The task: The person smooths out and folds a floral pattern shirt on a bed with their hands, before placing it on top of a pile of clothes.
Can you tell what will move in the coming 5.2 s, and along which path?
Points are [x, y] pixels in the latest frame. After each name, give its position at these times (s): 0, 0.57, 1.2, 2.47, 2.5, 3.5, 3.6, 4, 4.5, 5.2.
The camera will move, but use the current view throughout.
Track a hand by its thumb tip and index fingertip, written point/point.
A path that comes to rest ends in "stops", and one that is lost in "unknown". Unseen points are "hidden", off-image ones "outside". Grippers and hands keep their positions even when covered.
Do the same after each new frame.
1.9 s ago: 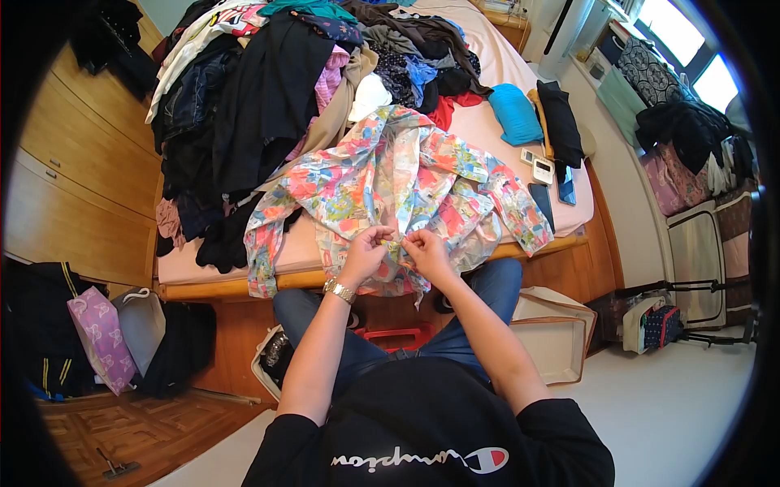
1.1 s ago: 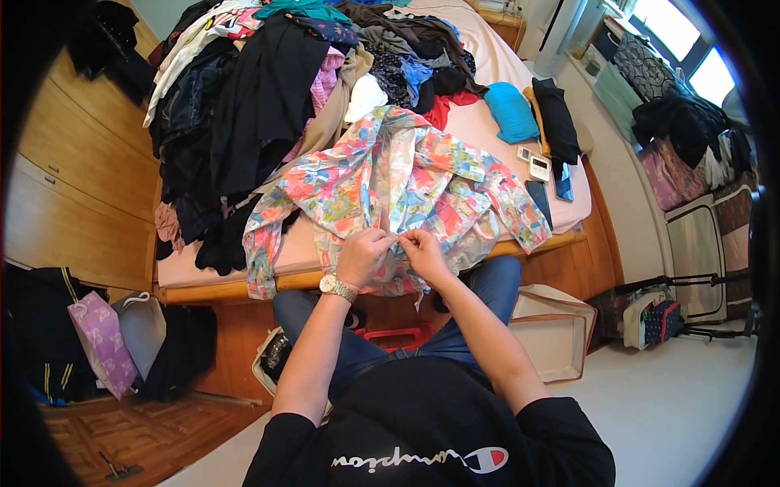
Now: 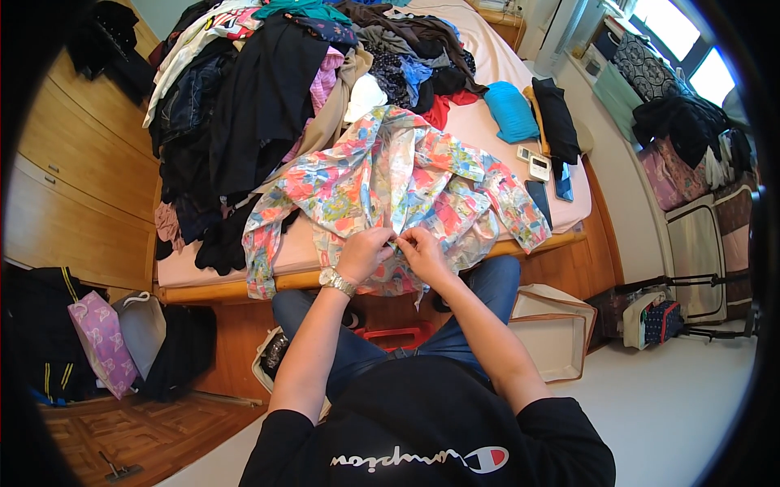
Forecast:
left hand: [392, 249]/[391, 239] [390, 246]/[388, 239] [392, 246]/[389, 237] [395, 232]/[395, 229] stops
right hand: [399, 242]/[402, 242] [392, 252]/[398, 242] [404, 245]/[401, 237] [407, 235]/[405, 240] [407, 234]/[404, 239] [409, 231]/[410, 232] [410, 229]/[411, 233] [408, 234]/[411, 237] stops

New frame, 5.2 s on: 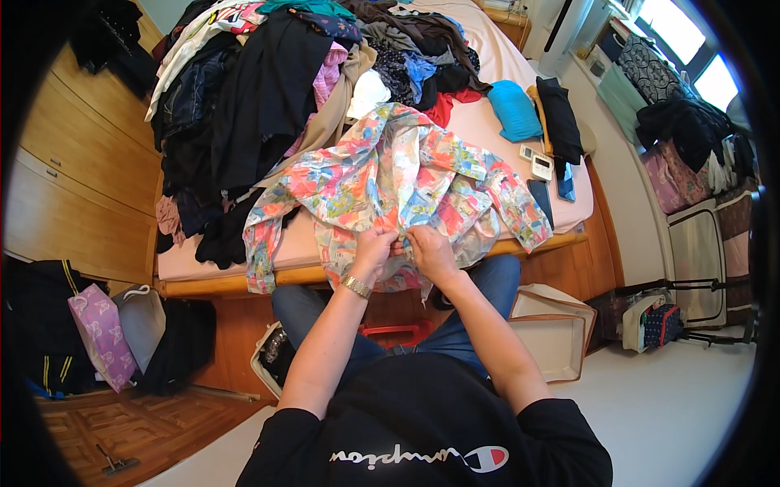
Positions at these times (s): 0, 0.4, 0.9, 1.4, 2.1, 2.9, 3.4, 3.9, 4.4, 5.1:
left hand: [398, 230]/[399, 234] [396, 232]/[398, 236] [399, 231]/[401, 236] [397, 237]/[395, 243] [392, 232]/[394, 234] [400, 231]/[401, 233] [400, 230]/[403, 233] [401, 237]/[403, 243] [404, 258]/[398, 260] [382, 240]/[386, 232]
right hand: [410, 236]/[410, 234] [410, 233]/[411, 233] [407, 232]/[406, 234] [404, 235]/[405, 237] [403, 237]/[404, 235] [413, 234]/[413, 234] [410, 232]/[409, 235] [419, 223]/[419, 226] [419, 235]/[420, 238] [431, 230]/[432, 233]

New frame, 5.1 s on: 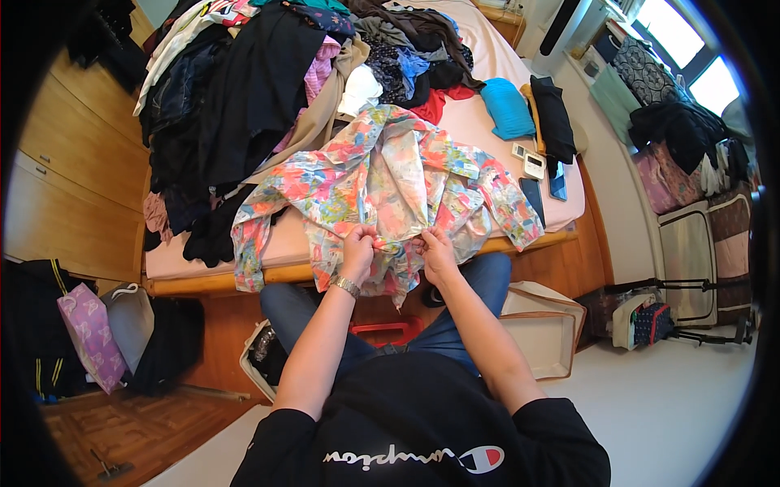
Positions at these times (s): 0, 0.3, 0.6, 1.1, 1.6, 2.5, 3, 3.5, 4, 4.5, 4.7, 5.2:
left hand: [373, 237]/[377, 229] [370, 233]/[373, 231] [357, 241]/[352, 242] [300, 224]/[314, 223] [347, 230]/[342, 222] [362, 227]/[365, 226] [374, 227]/[380, 228] [366, 223]/[371, 222] [348, 222]/[360, 222] [312, 206]/[321, 218] [324, 204]/[332, 216] [356, 240]/[356, 239]
right hand: [422, 228]/[423, 231] [393, 242]/[394, 237] [418, 214]/[430, 206] [431, 182]/[435, 184] [386, 194]/[391, 203] [368, 238]/[373, 238] [378, 231]/[383, 228] [389, 228]/[391, 227] [379, 241]/[382, 236] [394, 246]/[388, 232] [395, 245]/[388, 232] [394, 242]/[395, 228]

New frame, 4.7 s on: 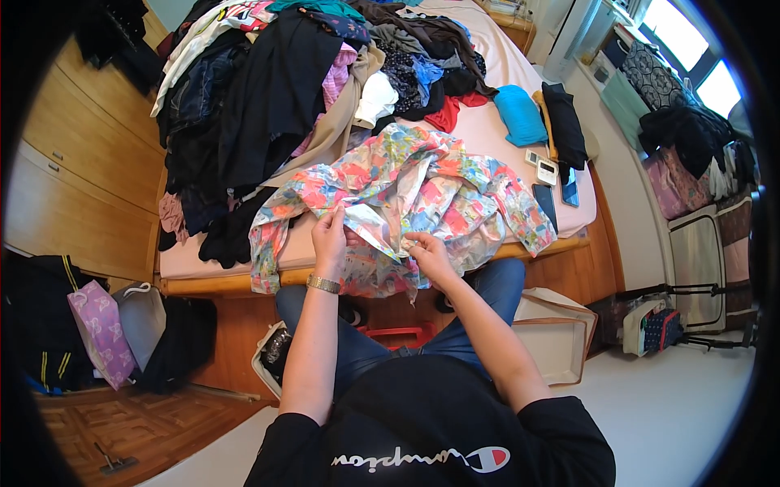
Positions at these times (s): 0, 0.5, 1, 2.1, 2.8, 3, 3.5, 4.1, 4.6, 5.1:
left hand: [341, 208]/[348, 220] [372, 244]/[372, 243] [377, 233]/[374, 241] [383, 231]/[382, 236] [392, 234]/[395, 235] [392, 236]/[396, 238] [395, 238]/[399, 242] [394, 236]/[393, 235] [402, 242]/[398, 239] [405, 242]/[398, 237]
right hand: [410, 249]/[403, 237] [410, 246]/[410, 232] [403, 244]/[401, 233] [400, 232]/[405, 235] stops

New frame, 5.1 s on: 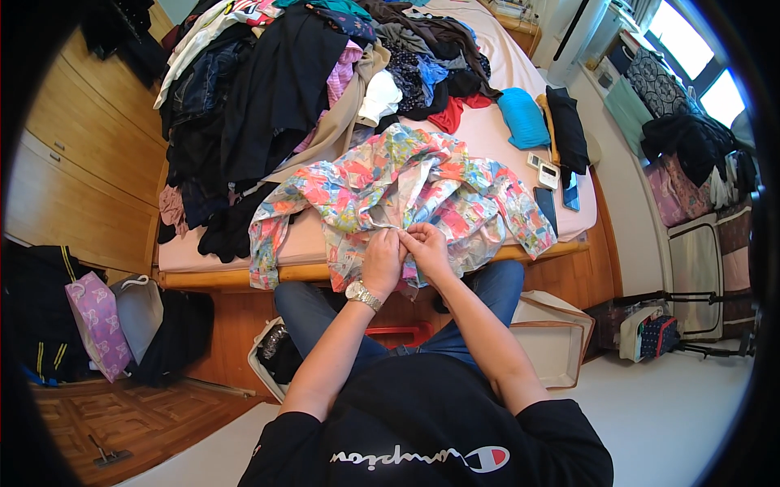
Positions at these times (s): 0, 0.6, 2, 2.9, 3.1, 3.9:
right hand: [402, 233]/[404, 232] [405, 230]/[406, 231] [407, 238]/[408, 232] [407, 240]/[426, 234] [406, 241]/[425, 234] [407, 236]/[419, 234]

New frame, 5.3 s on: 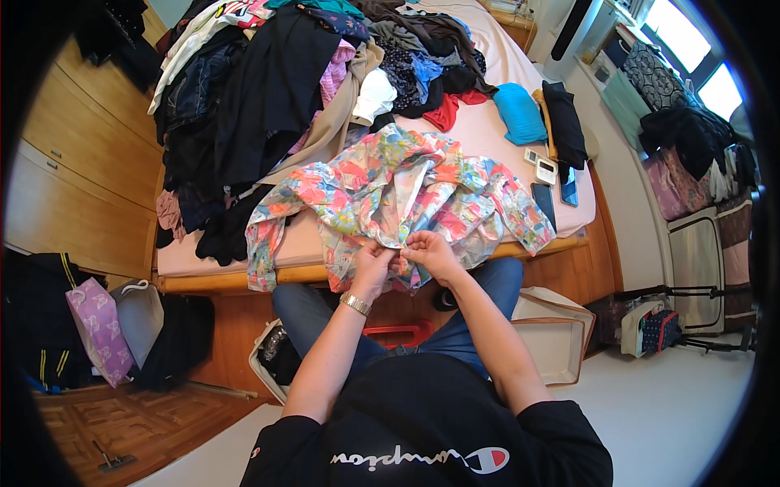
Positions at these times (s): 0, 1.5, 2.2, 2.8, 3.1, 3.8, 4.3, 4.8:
floral pattern shirt: [400, 207] [401, 208] [417, 194] [424, 212] [431, 211] [428, 199] [398, 221] [393, 223]
left hand: [391, 245]/[392, 245] [368, 195]/[361, 186] [294, 167]/[316, 174] [439, 211]/[411, 202] [443, 203]/[425, 201] [310, 136]/[307, 153] [246, 218]/[251, 217] [358, 223]/[361, 225]
right hand: [402, 251]/[404, 242] [465, 166]/[454, 160] [545, 117]/[551, 125] [462, 152]/[479, 147] [467, 155]/[483, 140] [528, 142]/[531, 136] [402, 233]/[398, 224] [425, 208]/[427, 196]

